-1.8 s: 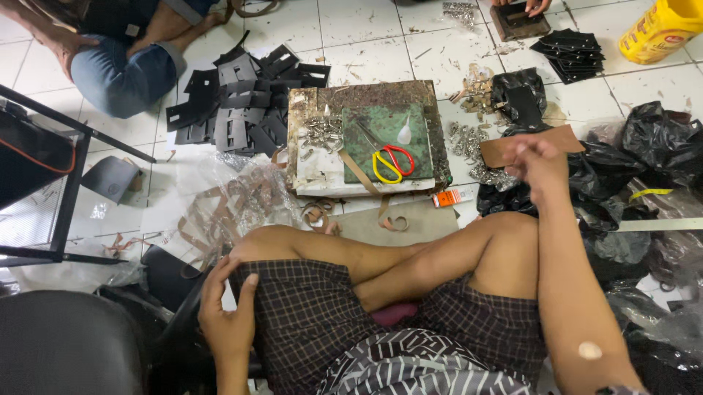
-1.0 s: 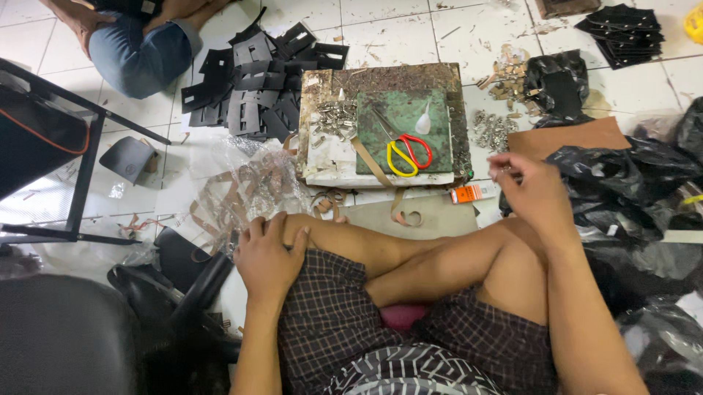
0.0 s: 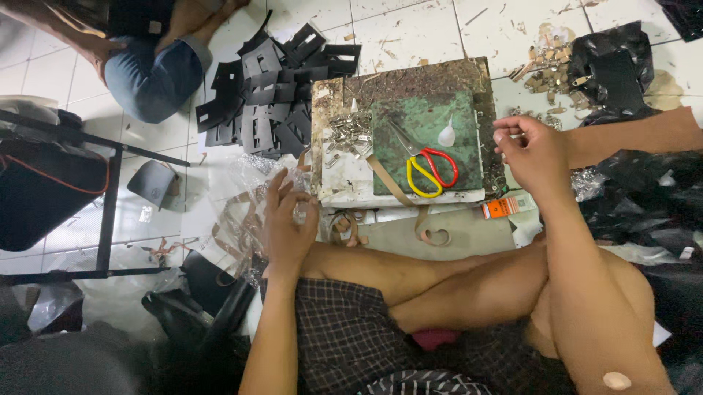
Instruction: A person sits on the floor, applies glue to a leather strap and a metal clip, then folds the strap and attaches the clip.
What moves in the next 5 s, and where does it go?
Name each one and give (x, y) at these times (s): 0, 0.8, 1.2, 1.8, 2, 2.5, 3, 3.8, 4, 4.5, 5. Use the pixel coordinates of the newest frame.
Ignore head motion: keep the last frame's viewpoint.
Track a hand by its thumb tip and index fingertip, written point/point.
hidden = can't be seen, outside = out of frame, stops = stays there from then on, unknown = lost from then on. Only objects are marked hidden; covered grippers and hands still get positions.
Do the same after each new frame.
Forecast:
tan leather strap: (411, 204) (420, 212) (412, 216) (427, 211) (425, 211) (423, 216) (421, 216) (434, 217) (432, 219) (429, 219) (427, 214)
small silver metal clip: (513, 135) hidden hidden hidden (398, 176) hidden hidden hidden hidden hidden (420, 182)
left hand: (314, 207)/(310, 207) (412, 205)/(413, 201) (374, 174)/(379, 173) (361, 166)/(357, 158) (395, 188)/(391, 179) (416, 200)/(414, 192) (406, 183)/(415, 194) (439, 198)/(446, 206) (434, 199)/(438, 200) (429, 197)/(440, 195) (423, 190)/(429, 190)
right hand: (499, 144)/(496, 132) (412, 214)/(410, 164) (410, 201)/(412, 206) (431, 181)/(428, 187) (406, 192)/(412, 172) (412, 184)/(417, 197) (413, 193)/(424, 210) (428, 181)/(430, 201) (430, 178)/(427, 185) (426, 187)/(428, 187) (433, 182)/(432, 182)

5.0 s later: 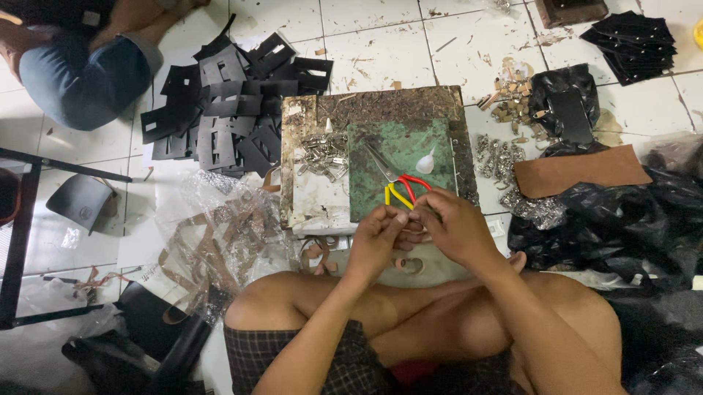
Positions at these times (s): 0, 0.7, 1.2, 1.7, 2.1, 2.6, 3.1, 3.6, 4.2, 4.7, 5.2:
tan leather strap: (409, 247) (415, 233) stops
small silver metal clip: (403, 215) (397, 207) (404, 212) (398, 200) (402, 187) (367, 181) (373, 181) stops
small white glue bottle: (425, 163) (425, 163) (428, 160) (447, 156) (450, 171) (434, 192) (422, 196) (419, 199) (419, 199) (421, 197) (435, 189)
red and yellow handled scissors: (399, 182) (399, 182) (399, 182) (398, 180) (409, 159) stops
left hand: (405, 223)/(411, 222) (398, 221)/(399, 220) (404, 223)/(404, 225) (398, 210)/(398, 209) (404, 194)/(402, 194) (366, 195)/(368, 191) (370, 197)/(371, 193) stops
right hand: (417, 216)/(416, 216) (436, 182)/(438, 204) (422, 172)/(437, 164) (439, 170)/(448, 165) (446, 185)/(452, 178) (434, 201)/(435, 189) (424, 210)/(425, 196) (422, 212)/(421, 198) (421, 212)/(423, 200) (424, 211)/(427, 199) (434, 199)/(437, 190)

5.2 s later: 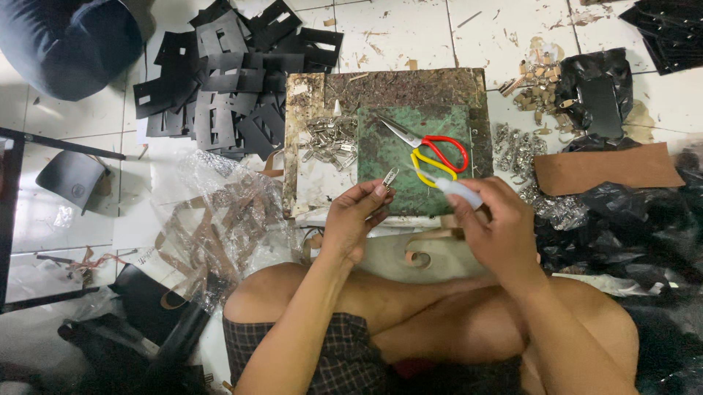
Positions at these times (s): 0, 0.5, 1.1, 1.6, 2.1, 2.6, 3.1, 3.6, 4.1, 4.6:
small silver metal clip: (390, 178) (386, 175) (398, 181) (400, 182) (403, 185) (416, 191) (420, 196) stops
small white glue bottle: (458, 192) (482, 138) (464, 132) stops
left hand: (385, 195)/(386, 190) (383, 195)/(384, 191) (393, 199)/(396, 195) (396, 199)/(399, 195) (399, 200)/(403, 195) (408, 208)/(410, 204) (419, 213)/(420, 207) stops
right hand: (454, 201)/(458, 190) (475, 151)/(487, 140) (470, 153)/(492, 139) (440, 209)/(439, 193) (419, 211)/(423, 200) (433, 202)/(434, 201) (424, 203)/(436, 203) stops

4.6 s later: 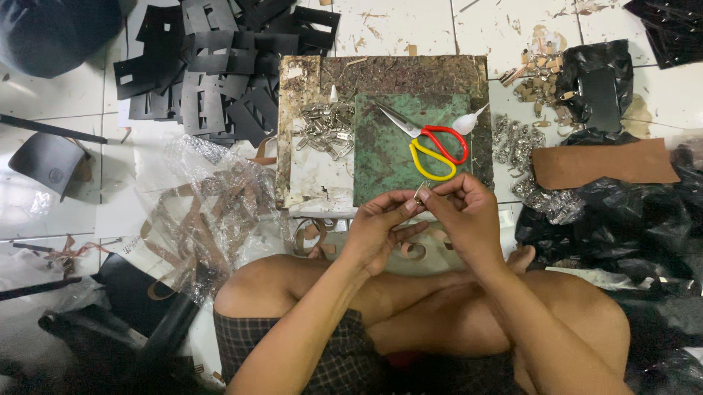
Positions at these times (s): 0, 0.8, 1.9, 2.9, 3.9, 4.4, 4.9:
tan leather strap: (436, 233) (440, 231) (435, 220) (438, 233) (435, 221) (445, 224) (447, 218)
small silver metal clip: (421, 191) (422, 195) (421, 198) (419, 203) (418, 211) (415, 221) (421, 216)
right hand: (422, 199)/(434, 199) (422, 202)/(442, 184) (421, 202)/(444, 182) (421, 205)/(441, 183) (430, 219)/(433, 194) (436, 219)/(442, 191) (428, 224)/(440, 194)

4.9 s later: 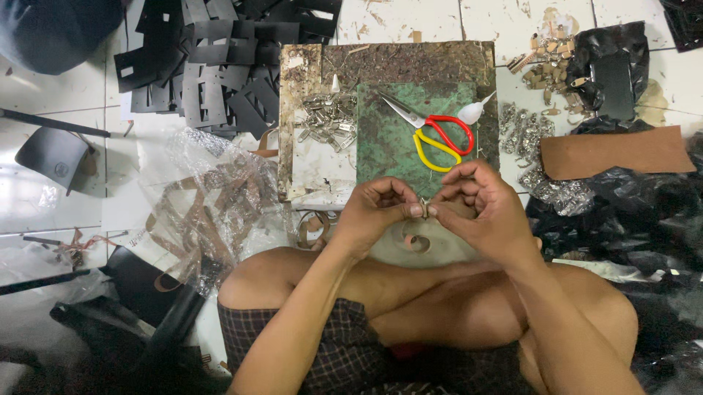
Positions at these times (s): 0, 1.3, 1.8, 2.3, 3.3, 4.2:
tan leather strap: (450, 211) (453, 212) (454, 209) (452, 220) (440, 209) (369, 212)
small silver metal clip: (424, 208) (422, 208) (423, 202) (424, 198) (425, 210) (395, 169)
left hand: (426, 217)/(420, 205) (424, 210)/(419, 198) (424, 206)/(422, 198) (423, 201)/(423, 196) (421, 212)/(424, 186) (385, 184)/(385, 197)
right hand: (431, 217)/(444, 185) (434, 214)/(449, 187) (433, 206)/(450, 183) (436, 209)/(448, 181) (433, 210)/(444, 187) (471, 136)/(499, 111)

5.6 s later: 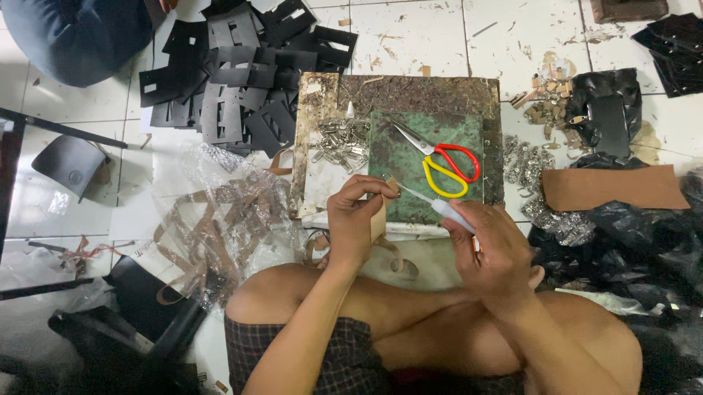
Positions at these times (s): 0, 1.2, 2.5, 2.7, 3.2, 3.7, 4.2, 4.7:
tan leather strap: (379, 225) (382, 228) (374, 226) (374, 226) (375, 225) (392, 224) (415, 224) (432, 218)
small silver metal clip: (393, 189) (397, 195) (393, 191) (394, 191) (391, 192) (402, 192) (413, 207) (407, 210)
small white glue bottle: (451, 213) (449, 215) (455, 214) (455, 214) (533, 148) (480, 143) (487, 141) (487, 141)
left hand: (386, 204)/(393, 198) (388, 205)/(395, 204) (380, 197)/(387, 196) (381, 197)/(388, 196) (378, 198)/(385, 197) (399, 202)/(380, 182) (405, 207)/(392, 193) (407, 223)/(396, 201)
right hand: (445, 223)/(451, 212) (442, 222)/(451, 212) (449, 223)/(456, 212) (451, 223)/(457, 214) (519, 160)/(535, 147) (468, 155)/(488, 145) (416, 218)/(419, 214) (423, 232)/(420, 212)

